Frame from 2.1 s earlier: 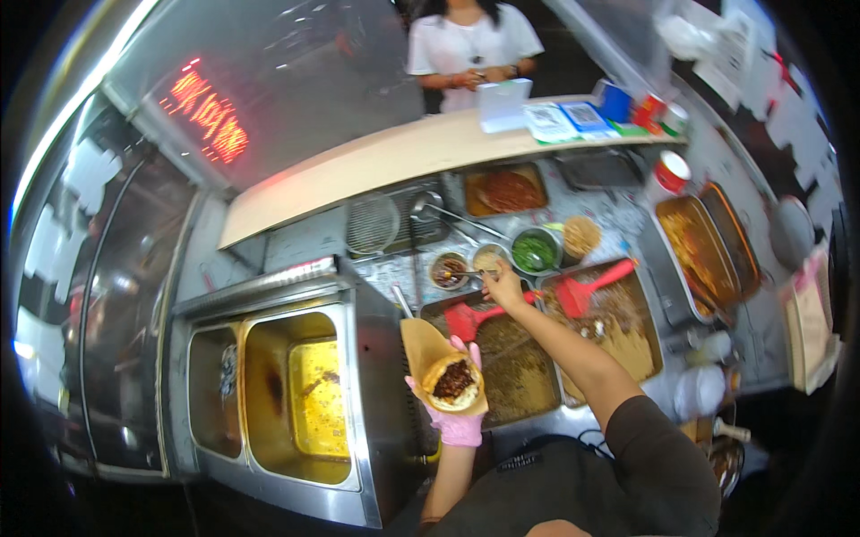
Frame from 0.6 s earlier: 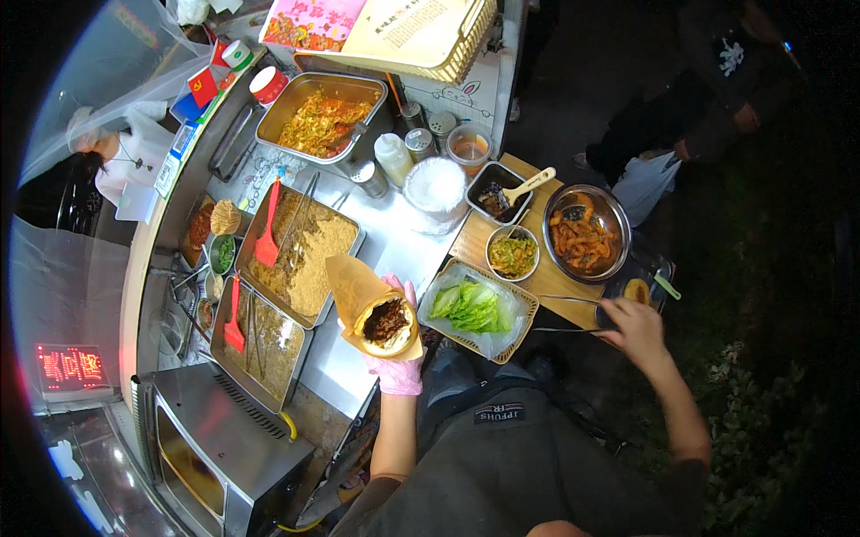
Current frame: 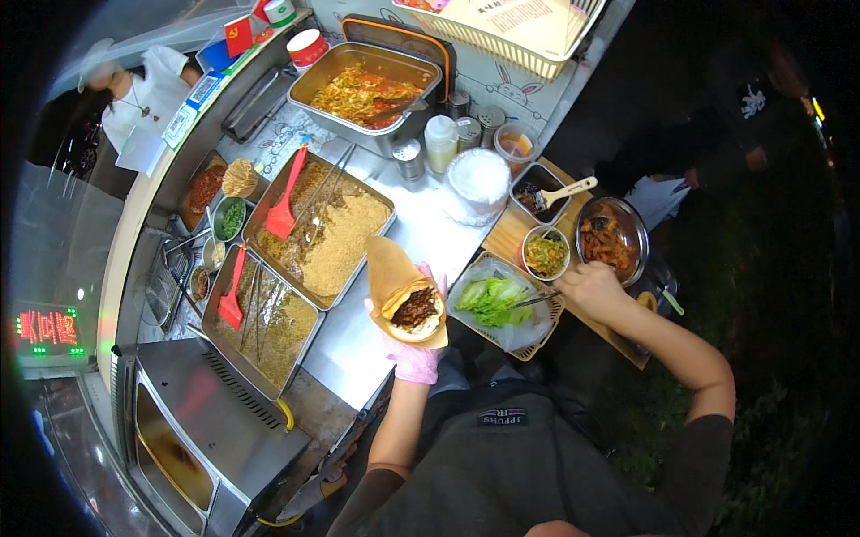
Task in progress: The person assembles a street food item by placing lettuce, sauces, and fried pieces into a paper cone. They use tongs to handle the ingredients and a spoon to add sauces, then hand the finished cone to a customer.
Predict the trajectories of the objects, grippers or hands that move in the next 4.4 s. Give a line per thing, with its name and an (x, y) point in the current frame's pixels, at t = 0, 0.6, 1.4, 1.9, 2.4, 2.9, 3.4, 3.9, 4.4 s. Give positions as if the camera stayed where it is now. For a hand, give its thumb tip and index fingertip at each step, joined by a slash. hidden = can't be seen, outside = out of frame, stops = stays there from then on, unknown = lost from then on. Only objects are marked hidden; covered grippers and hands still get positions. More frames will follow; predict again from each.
filled bun in brown paper wrapper: (410, 307) (435, 299) (450, 283) (469, 274) (523, 265) (546, 261) (570, 246) (583, 245) (578, 242)
metal tongs: (537, 298) (543, 284) (504, 303) (652, 272) (616, 254) (628, 254) (671, 255) (647, 262) (652, 255)
green lettuce leaf: (494, 301) (489, 300) (443, 305) (471, 287) (523, 278) (545, 270) (570, 253) stops
fried orange strips: (607, 246) (607, 246) (607, 246) (607, 246) (607, 246) (615, 245) (673, 239) (641, 248) (649, 234)
left hand: (364, 300)/(398, 270) (392, 289)/(426, 266) (414, 272)/(469, 253) (432, 256)/(473, 234) (490, 246)/(525, 228) (519, 236)/(550, 229) (543, 224)/(577, 227) (562, 221)/(597, 228) (557, 220)/(591, 220)
right hand: (566, 293)/(561, 289) (588, 298)/(583, 283) (565, 315)/(556, 291) (677, 302)/(679, 274) (640, 256)/(640, 249) (651, 270)/(652, 259) (688, 280)/(692, 261) (668, 279)/(667, 258) (684, 276)/(683, 257)

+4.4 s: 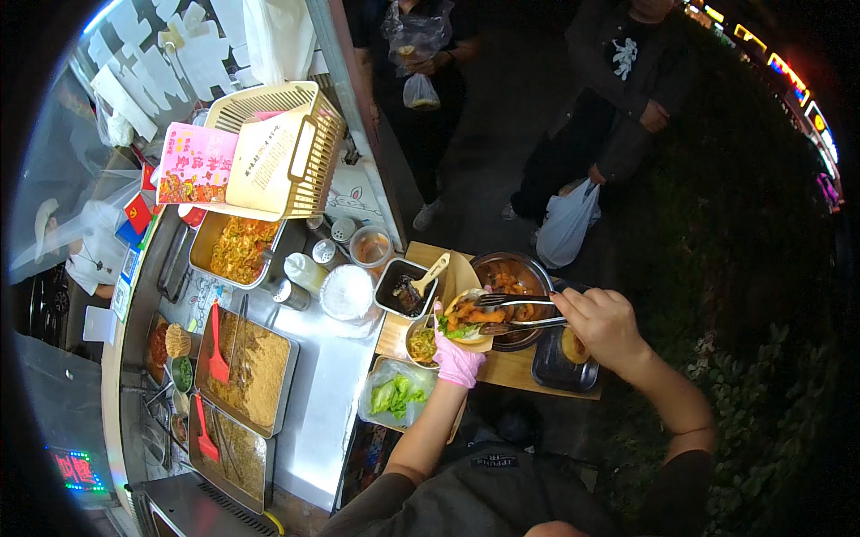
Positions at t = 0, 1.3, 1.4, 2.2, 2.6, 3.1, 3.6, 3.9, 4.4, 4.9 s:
filled bun in brown paper wrapper: (466, 314) (432, 342) (434, 342) (466, 324) (478, 323) (477, 318) (448, 334) (448, 336) (464, 328) (457, 327)
metal tongs: (524, 311) (520, 289) (521, 288) (557, 301) (527, 316) (538, 312) (538, 287) (530, 284) (521, 312) (539, 290)
green lettuce leaf: (460, 326) (426, 360) (426, 359) (466, 340) (466, 337) (468, 333) (436, 353) (440, 354) (456, 346) (446, 346)
fried orange strips: (477, 314) (435, 343) (437, 342) (469, 327) (478, 323) (479, 318) (451, 333) (451, 334) (465, 327) (461, 326)
left hand: (436, 302)/(474, 287) (397, 336)/(434, 314) (399, 337)/(436, 315) (433, 316)/(469, 303) (449, 307)/(488, 298) (447, 302)/(486, 293) (413, 324)/(450, 303) (415, 325)/(450, 304) (430, 313)/(474, 299) (424, 314)/(470, 297)
right hand: (574, 315)/(563, 297) (543, 289)/(542, 286) (540, 288)/(539, 286) (602, 316)/(599, 297) (566, 328)/(560, 305) (580, 326)/(574, 300) (560, 288)/(557, 282) (555, 290)/(556, 284) (567, 321)/(557, 298) (584, 304)/(578, 278)

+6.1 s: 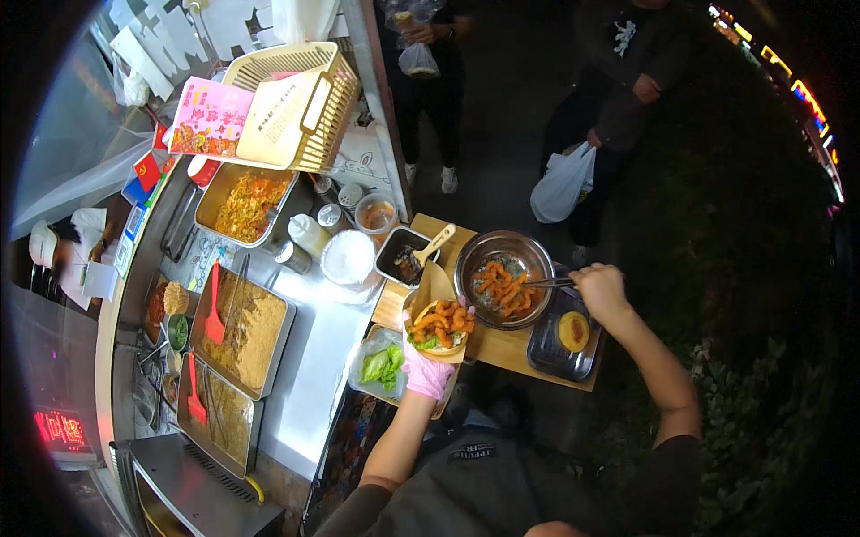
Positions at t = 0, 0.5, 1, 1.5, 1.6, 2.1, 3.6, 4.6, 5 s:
filled bun in brown paper wrapper: (438, 324) (465, 293) (473, 291) (474, 287) (472, 287) (477, 292) (436, 319) (357, 255) (351, 276)
metal tongs: (544, 283) (529, 306) (522, 295) (520, 298) (521, 290) (524, 284) (521, 277) stops
green lettuce leaf: (426, 341) (456, 312) (463, 309) (459, 305) (456, 305) (458, 308) (413, 337) hidden hidden
fried orange strips: (441, 322) (467, 294) (472, 288) (472, 284) (470, 284) (477, 289) (431, 315) (342, 251) (339, 275)
left hand: (405, 313)/(442, 296) (433, 289)/(465, 273) (442, 282)/(485, 267) (442, 280)/(482, 262) (441, 281)/(478, 263) (441, 279)/(484, 263) (399, 305)/(440, 286) (332, 234)/(357, 243) (344, 269)/(340, 256)
right hand: (577, 287)/(574, 280) (575, 314)/(570, 294) (565, 309)/(559, 286) (574, 305)/(564, 283) (574, 306)/(565, 277) (567, 304)/(554, 262) (477, 270)/(471, 235) (379, 238)/(370, 243) (360, 257)/(350, 260)

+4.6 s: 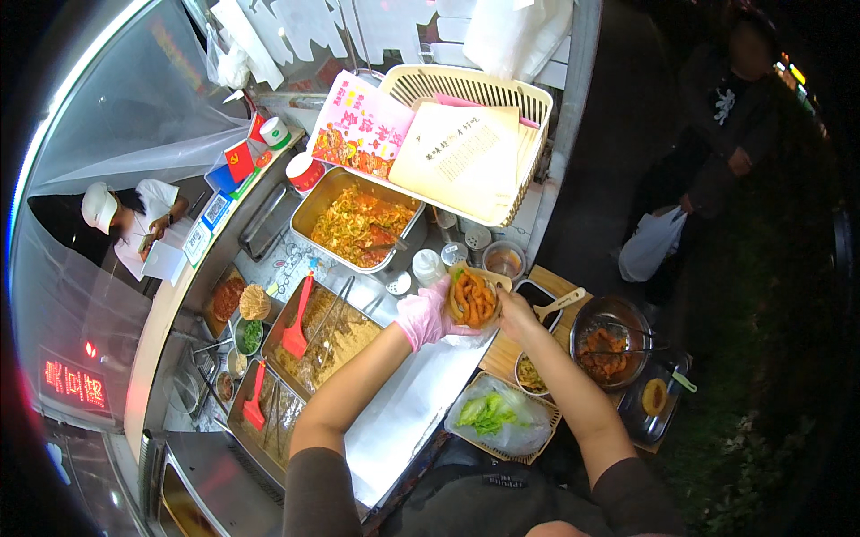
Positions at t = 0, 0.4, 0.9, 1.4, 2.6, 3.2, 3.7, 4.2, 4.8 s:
filled bun in brown paper wrapper: (472, 298) (455, 315) (447, 323) (447, 323) (447, 323) (447, 323) (447, 323) (444, 323) (483, 384)
fried orange strips: (472, 298) (454, 317) (444, 322) (444, 322) (444, 322) (444, 322) hidden hidden hidden
clear plastic bag: (471, 323) (471, 323) (456, 334) (438, 341) (446, 340) (450, 342) (461, 344) (449, 325) (483, 379)
left hand: (453, 274)/(475, 286) (450, 308)/(444, 292) (412, 315)/(421, 315) (418, 327)/(421, 335) (420, 337)/(404, 318) (424, 323)/(403, 286) (448, 311)/(413, 269) (396, 314)/(402, 303) (475, 358)/(462, 324)
right hand: (497, 285)/(485, 288) (471, 299)/(458, 299) (491, 298)/(486, 294) (479, 304)/(481, 301) (464, 292)/(470, 287) (456, 285)/(450, 279) (435, 314)/(435, 303) (453, 305)/(452, 315) (458, 340)/(450, 334)

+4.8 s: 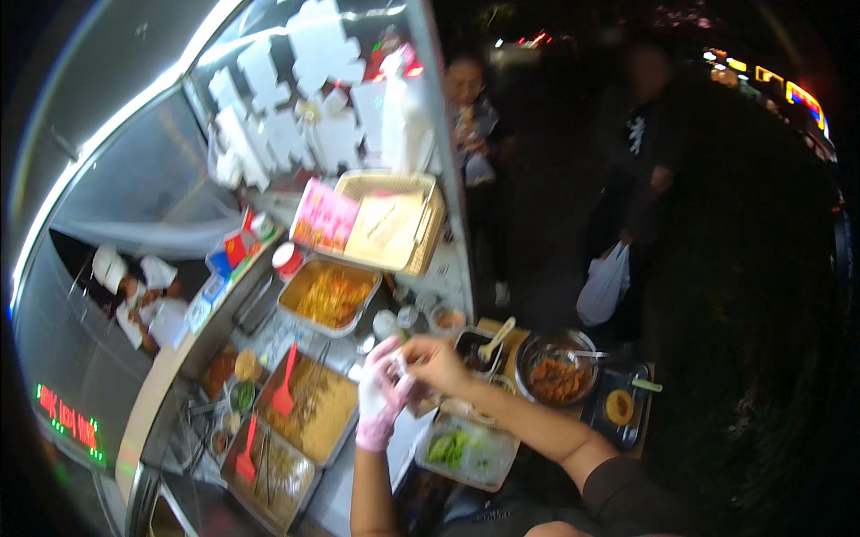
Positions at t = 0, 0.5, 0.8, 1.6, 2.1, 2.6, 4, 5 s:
filled bun in brown paper wrapper: (421, 389) (596, 305) (652, 256) (640, 238) stops
clear plastic bag: (414, 379) (610, 297) (659, 245) (638, 231) stops
printed brown paper wrapper: (386, 227) (386, 227) (386, 227) (386, 227) (386, 227) (386, 227) (361, 202) (538, 394)
left hand: (414, 374)/(403, 351) (461, 370)/(470, 367) (454, 362)/(460, 354) (423, 370)/(426, 353) (380, 409)/(401, 413) (379, 368)/(371, 363) (343, 220)/(346, 206) (539, 412)/(538, 403)
right hand: (402, 364)/(395, 360) (596, 282)/(598, 259) (648, 236)/(652, 230) (635, 224)/(640, 224) (677, 330)/(673, 324) (669, 399)/(669, 391) (649, 357)/(648, 347) (572, 404)/(562, 402)

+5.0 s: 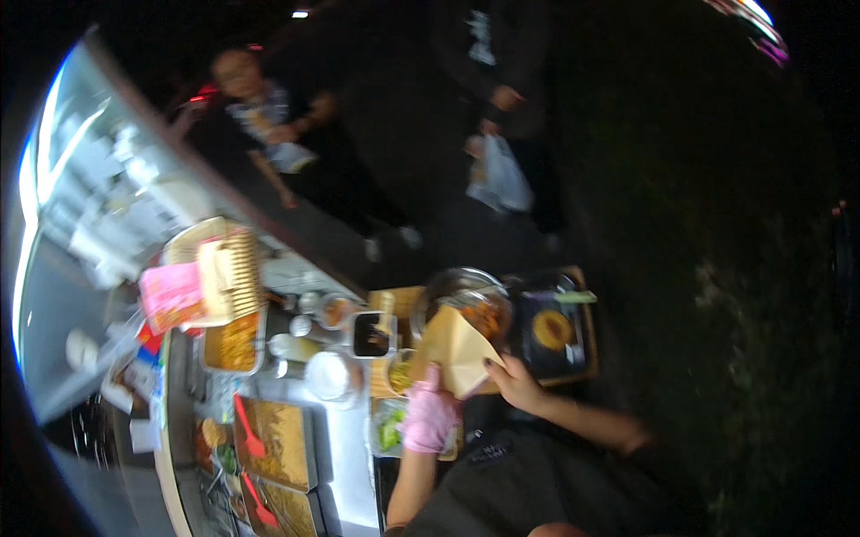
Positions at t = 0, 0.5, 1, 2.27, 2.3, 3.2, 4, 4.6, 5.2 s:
metal tongs: (481, 291) (481, 291) (489, 296) (561, 342) (553, 340) (537, 343) (560, 341) (524, 338) (524, 338)
printed brown paper wrapper: (454, 352) (433, 381) (344, 391) (472, 334) (472, 331) (475, 333) (459, 342) (426, 356) (403, 383)
round golden bun: (551, 329) (551, 329) (551, 329) (526, 340) (522, 338) hidden (454, 339) (421, 353) (405, 376)
green-handled knife: (564, 297) (564, 297) (564, 297) (564, 297) (564, 297) (564, 297) (564, 297) (557, 299) (478, 369)
left hand: (455, 378)/(455, 365) (425, 400)/(421, 389) (360, 412)/(350, 399) (455, 360)/(448, 348) (459, 358)/(451, 345) (462, 331)/(460, 316) (429, 339)/(440, 321) (385, 373)/(395, 340) (380, 376)/(378, 362)
right hand: (485, 363)/(475, 362) (546, 298)/(543, 287) (513, 301)/(512, 287) (594, 347)/(587, 350) (590, 347)/(582, 348) (553, 355)/(547, 341) (580, 351)/(573, 324) (566, 307)/(559, 294) (508, 381)/(510, 363)

